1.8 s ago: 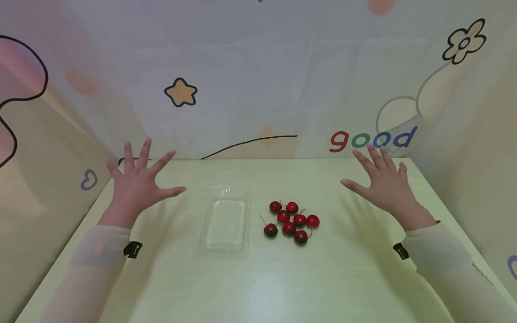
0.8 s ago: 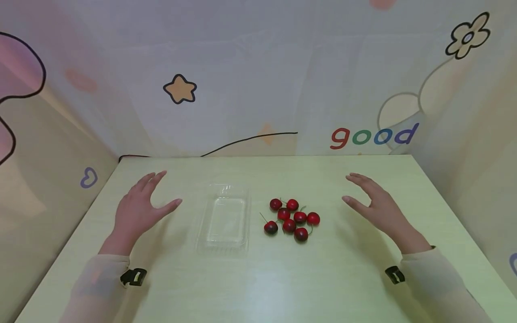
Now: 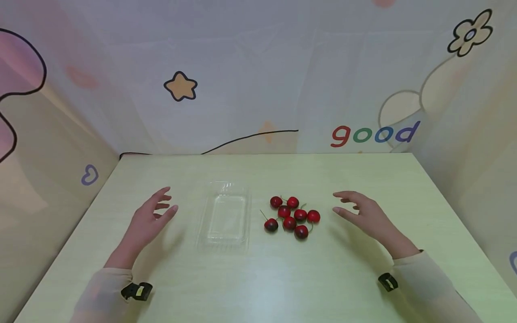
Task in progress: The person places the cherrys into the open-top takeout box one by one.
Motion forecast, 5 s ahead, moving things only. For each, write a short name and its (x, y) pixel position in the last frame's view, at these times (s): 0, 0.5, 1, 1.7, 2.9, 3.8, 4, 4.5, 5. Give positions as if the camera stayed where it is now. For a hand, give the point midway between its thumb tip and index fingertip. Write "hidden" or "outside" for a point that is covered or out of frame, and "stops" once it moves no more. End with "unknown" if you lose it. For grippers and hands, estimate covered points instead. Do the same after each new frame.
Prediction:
red cherry: (313, 217) (313, 217) (313, 217) (313, 217) (313, 217) (314, 216) (315, 216) (317, 214) (314, 202)
left hand: (183, 194) (191, 203) (198, 208) (205, 210) stops
right hand: (331, 199) (326, 204) (321, 207) (315, 211) (312, 213) (314, 212) (314, 213) (315, 210) (313, 199)

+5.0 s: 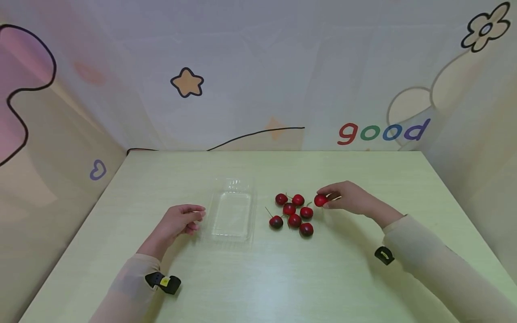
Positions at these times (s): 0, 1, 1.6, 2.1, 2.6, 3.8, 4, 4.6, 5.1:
red cherry: (320, 200) (288, 171) (266, 171) (248, 170) (234, 175) (222, 190) (221, 192) (220, 198) (220, 198)
right hand: (318, 198) (290, 171) (269, 170) (253, 169) (238, 175) (228, 188) (227, 190) stops

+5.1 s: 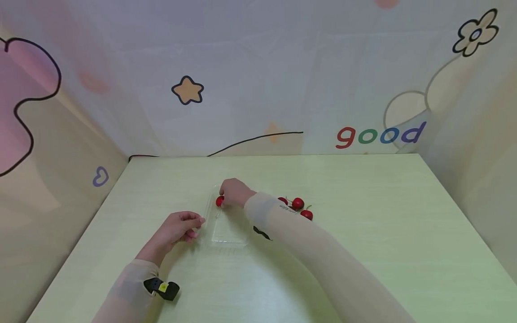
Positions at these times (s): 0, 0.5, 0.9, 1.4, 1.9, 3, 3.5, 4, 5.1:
right hand: (227, 198) (228, 195) (228, 185) (246, 183) (269, 192) (296, 211) (306, 219) (308, 225) (306, 230)

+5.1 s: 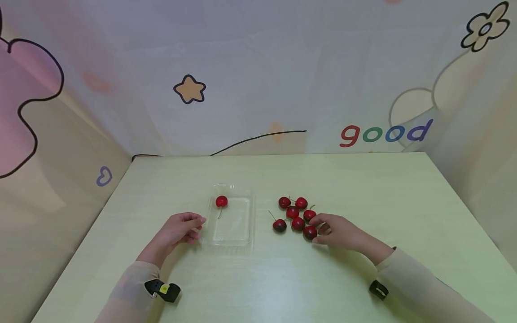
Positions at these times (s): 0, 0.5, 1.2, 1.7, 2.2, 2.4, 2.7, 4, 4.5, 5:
dark red cherry: (310, 232) (310, 232) (310, 232) (312, 232) (309, 226) (303, 224) (291, 222) (246, 217) (235, 215) (230, 216)
right hand: (310, 230) (310, 230) (310, 231) (311, 230) (308, 226) (301, 223) (291, 221) (250, 218) (239, 215) (235, 215)

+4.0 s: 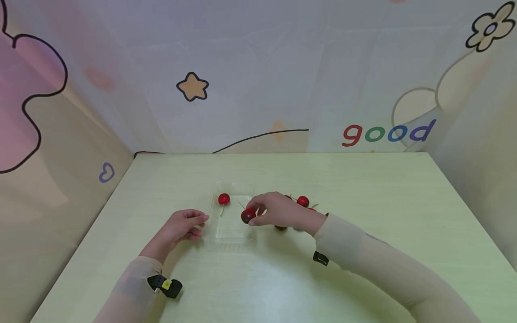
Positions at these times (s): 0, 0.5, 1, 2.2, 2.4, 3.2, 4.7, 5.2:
dark red cherry: (248, 215) (237, 213) (232, 213) (222, 215) stops
right hand: (252, 216) (241, 213) (236, 213) (228, 214) (228, 213) (228, 210) (231, 196) (233, 186)

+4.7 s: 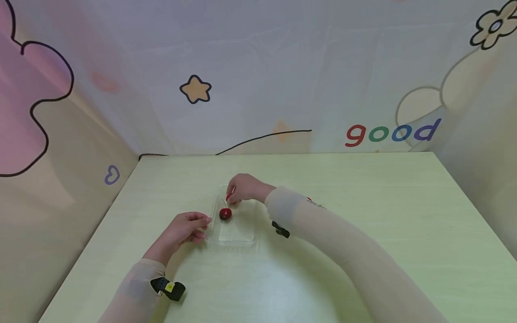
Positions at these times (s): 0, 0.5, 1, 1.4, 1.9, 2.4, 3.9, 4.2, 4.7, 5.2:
right hand: (234, 197) (236, 187) (245, 188) (252, 189) (265, 195) (281, 201) (315, 213) stops

